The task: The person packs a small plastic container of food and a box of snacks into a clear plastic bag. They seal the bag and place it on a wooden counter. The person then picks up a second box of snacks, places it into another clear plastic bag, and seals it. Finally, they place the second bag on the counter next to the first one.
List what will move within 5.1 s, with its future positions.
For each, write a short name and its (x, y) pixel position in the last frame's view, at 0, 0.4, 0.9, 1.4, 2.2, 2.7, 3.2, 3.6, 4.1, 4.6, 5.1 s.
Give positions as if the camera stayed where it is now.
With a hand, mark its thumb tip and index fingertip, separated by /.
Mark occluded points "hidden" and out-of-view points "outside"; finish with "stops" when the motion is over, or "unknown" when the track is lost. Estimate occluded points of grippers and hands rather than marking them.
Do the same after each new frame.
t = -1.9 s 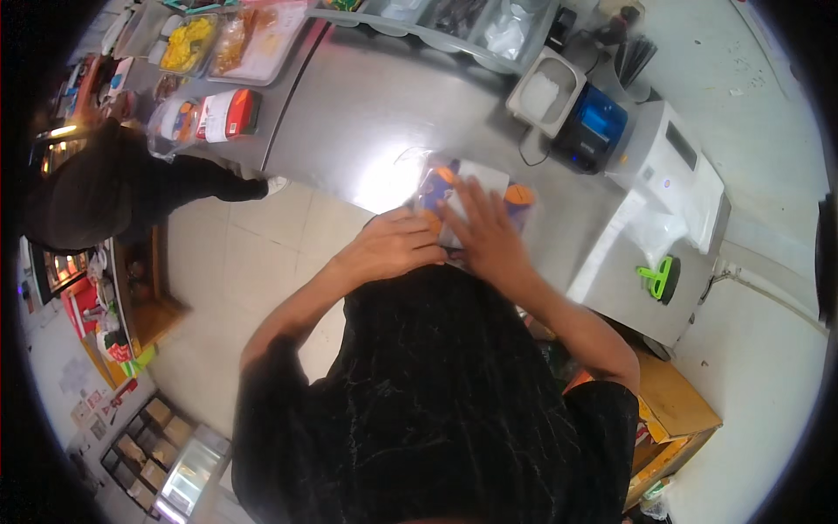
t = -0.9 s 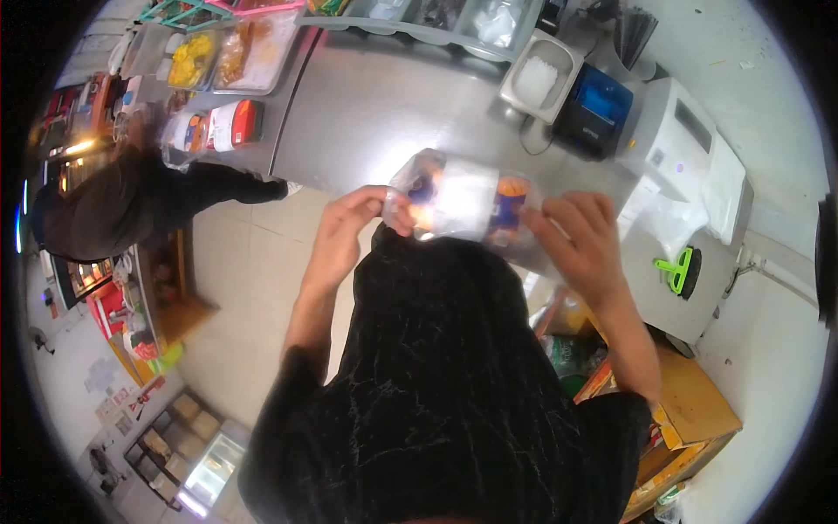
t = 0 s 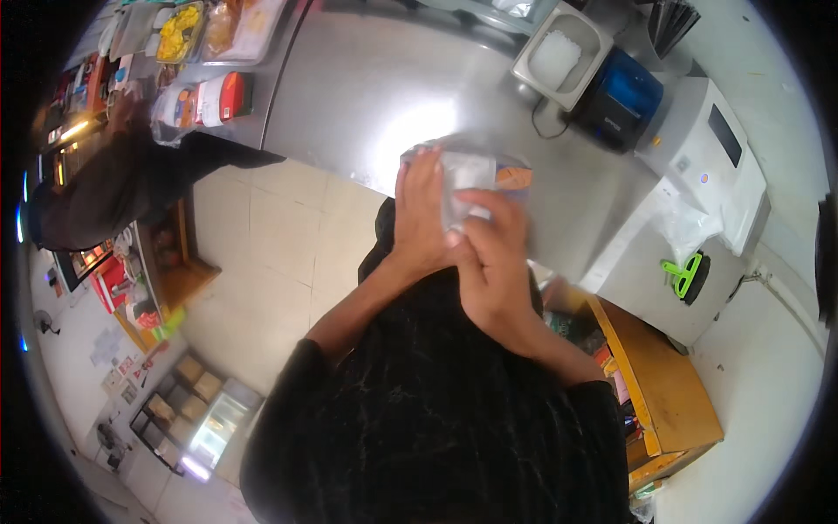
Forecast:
left hand: (480, 227)/(443, 160) (500, 203)/(490, 183) (490, 198)/(489, 182) (492, 193)/(490, 182) (488, 217)/(485, 200) (484, 218)/(482, 210) (480, 210)/(487, 203) (476, 206)/(486, 199) (475, 200)/(480, 194) (469, 184)/(465, 178) (460, 187)/(475, 188)
right hand: (456, 239)/(460, 239) (469, 243)/(467, 237) (498, 209)/(500, 200) (496, 216)/(492, 186) (486, 200)/(491, 216) (495, 215)/(486, 225) (560, 117)/(553, 131) (549, 45)/(552, 51) (556, 42)/(556, 54) (582, 100)/(580, 94) (505, 199)/(508, 191)

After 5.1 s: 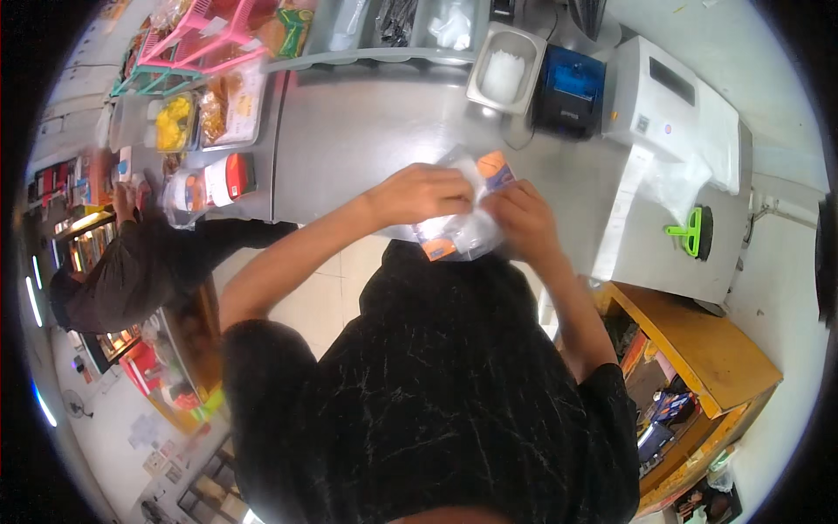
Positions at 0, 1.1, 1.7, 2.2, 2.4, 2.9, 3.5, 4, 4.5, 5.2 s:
purple and orange box in a clear plastic bag: (463, 210) (466, 204) (467, 205) (468, 207) (470, 207) (473, 202) (469, 204) (468, 205) (469, 206) (520, 316)
left hand: (450, 210)/(463, 208) (462, 190)/(456, 184) (478, 200)/(473, 195) (478, 202)/(471, 196) (477, 199)/(470, 194) (468, 197)/(462, 192) (434, 206)/(443, 192) (446, 230)/(450, 224) (417, 231)/(415, 210) (397, 184)/(377, 169)
right hand: (492, 211)/(492, 202) (470, 215)/(473, 209) (495, 230)/(487, 214) (494, 230)/(485, 215) (488, 229)/(482, 215) (474, 227)/(467, 213) (475, 225)/(474, 215) (473, 223)/(474, 216) (468, 207)/(482, 189) (586, 355)/(584, 347)

